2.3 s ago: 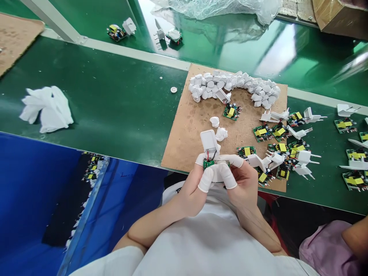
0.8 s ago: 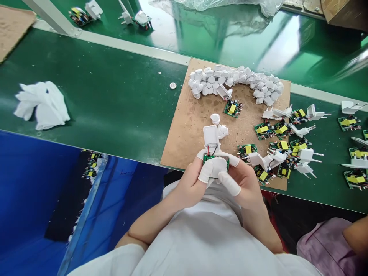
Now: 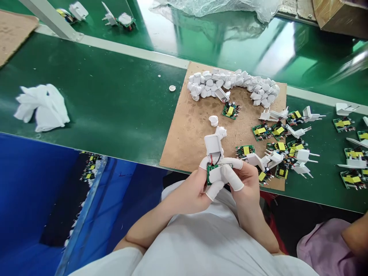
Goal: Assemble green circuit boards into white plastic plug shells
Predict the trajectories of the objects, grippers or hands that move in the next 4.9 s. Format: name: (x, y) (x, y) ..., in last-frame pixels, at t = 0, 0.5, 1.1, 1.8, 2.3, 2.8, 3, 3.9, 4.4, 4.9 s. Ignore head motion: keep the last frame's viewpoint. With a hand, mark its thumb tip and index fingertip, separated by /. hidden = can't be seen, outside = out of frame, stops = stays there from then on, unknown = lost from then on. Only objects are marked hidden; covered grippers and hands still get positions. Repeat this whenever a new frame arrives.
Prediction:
green circuit board with white plug: (218, 169) (219, 170) (215, 167) (213, 168) (215, 167) (221, 172) (216, 170) (195, 156) (185, 152) (189, 149)
left hand: (226, 187)/(226, 158) (212, 178)/(227, 152) (214, 168)/(219, 158) (208, 168)/(219, 154) (215, 174)/(224, 156) (222, 185)/(228, 164) (213, 171)/(225, 162) (189, 153)/(202, 145) (180, 153)/(190, 139) (183, 149)/(191, 136)
right hand: (223, 167)/(217, 165) (211, 174)/(215, 169) (221, 171)/(208, 166) (202, 187)/(207, 163) (217, 183)/(212, 164) (223, 172)/(218, 170) (218, 186)/(211, 167) (229, 166)/(225, 135) (223, 125)/(213, 125) (221, 123)/(216, 124)

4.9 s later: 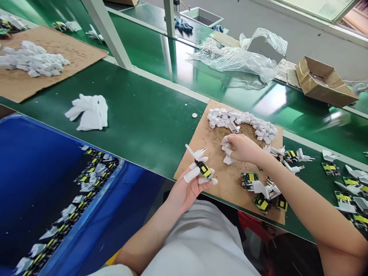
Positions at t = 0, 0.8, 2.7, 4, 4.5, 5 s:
green circuit board with white plug: (204, 168) (210, 177) (226, 190) (254, 193) (349, 167) outside
white putty lump: (225, 142) (236, 147) (228, 202) (248, 196) (297, 180) outside
left hand: (202, 167)/(204, 156) (204, 168)/(214, 158) (234, 185)/(225, 158) (259, 183)/(255, 152) unknown
right hand: (230, 150)/(226, 150) (235, 146)/(237, 146) (231, 204)/(238, 205) (239, 206)/(260, 192) (326, 174)/outside outside

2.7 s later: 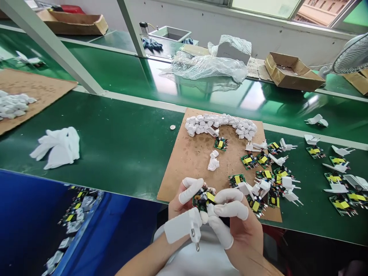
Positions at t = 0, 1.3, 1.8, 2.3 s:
green circuit board with white plug: (204, 202) (223, 203) (292, 161) (353, 128)
white putty lump: (204, 217) (219, 213) (263, 188) hidden
left hand: (208, 196)/(204, 166) (218, 193)/(225, 155) unknown
right hand: (210, 217)/(215, 218) (216, 218)/(222, 203) (279, 170)/(307, 132) unknown

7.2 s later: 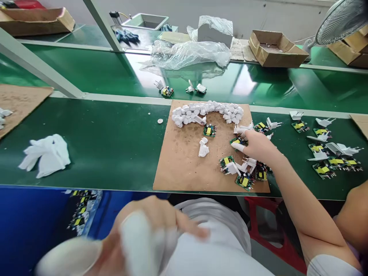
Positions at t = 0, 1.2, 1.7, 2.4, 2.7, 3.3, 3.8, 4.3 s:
green circuit board with white plug: (239, 143) (176, 174) (180, 171) (182, 169) (181, 170) (202, 175) (208, 179) (206, 179)
white putty lump: hidden hidden hidden hidden (208, 159) (203, 179) (209, 183) (209, 182)
left hand: (73, 275)/outside (175, 173)/(178, 161) (179, 169)/(181, 159) (181, 167)/(183, 157) (181, 167)/(183, 159) (197, 170)/(202, 162) (204, 182)/(206, 166) (209, 178)/(207, 165)
right hand: (234, 144)/(236, 137) (213, 143)/(206, 145) (217, 147)/(213, 150) (213, 164)/(210, 165) (220, 159)/(219, 164) (209, 181)/(205, 177) (203, 188)/(207, 167) (213, 187)/(205, 167)

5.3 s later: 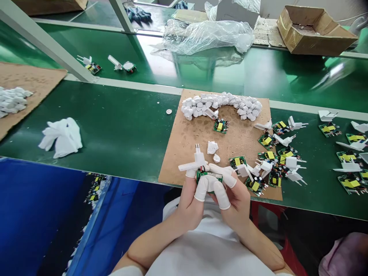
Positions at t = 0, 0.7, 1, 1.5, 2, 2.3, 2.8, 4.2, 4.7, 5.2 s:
green circuit board with white plug: (209, 179) (210, 176) (208, 177) (213, 176) (211, 180) (213, 181) (216, 182) (220, 182) (218, 181) (215, 184)
white putty lump: (210, 182) (212, 176) (211, 179) (215, 180) (217, 183) (218, 185) (217, 184) (221, 183) (219, 185) (216, 187)
left hand: (205, 176)/(208, 169) (206, 175)/(217, 170) (206, 173)/(215, 172) (209, 177)/(222, 178) (216, 176)/(221, 172) (216, 176)/(227, 180) (221, 190)/(229, 188) (222, 189)/(232, 187) (211, 179)/(217, 168) (218, 190)/(220, 173)
right hand: (216, 183)/(207, 166) (207, 180)/(205, 158) (209, 185)/(204, 162) (208, 179)/(205, 165) (219, 177)/(208, 171) (226, 173)/(211, 172) (217, 175)/(214, 173) (218, 183)/(211, 167) (213, 191)/(206, 167) (215, 182)/(203, 174)

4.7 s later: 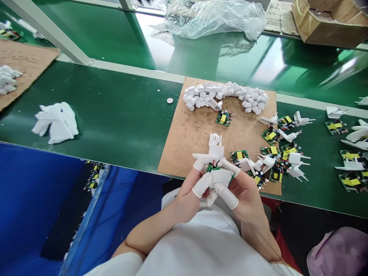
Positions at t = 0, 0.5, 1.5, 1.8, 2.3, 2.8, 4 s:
green circuit board with white plug: (220, 174) (217, 177) (212, 177) (209, 175) (193, 170) (187, 166) (199, 167)
white putty lump: (221, 178) (218, 180) (213, 181) (212, 180) hidden hidden hidden
small white putty lump: (218, 151) (218, 151) (218, 151) (218, 151) (218, 151) (217, 152) (204, 175)
left hand: (214, 172)/(219, 161) (221, 183)/(222, 167) (202, 181)/(220, 170) (206, 183)/(220, 179) (186, 174)/(192, 165) (179, 165)/(186, 151) (204, 178)/(198, 154)
right hand: (215, 184)/(208, 159) (218, 175)/(205, 166) (220, 171)/(205, 162) (206, 173)/(201, 163) (191, 182)/(185, 153) (220, 152)/(215, 154) (206, 171)/(207, 175)

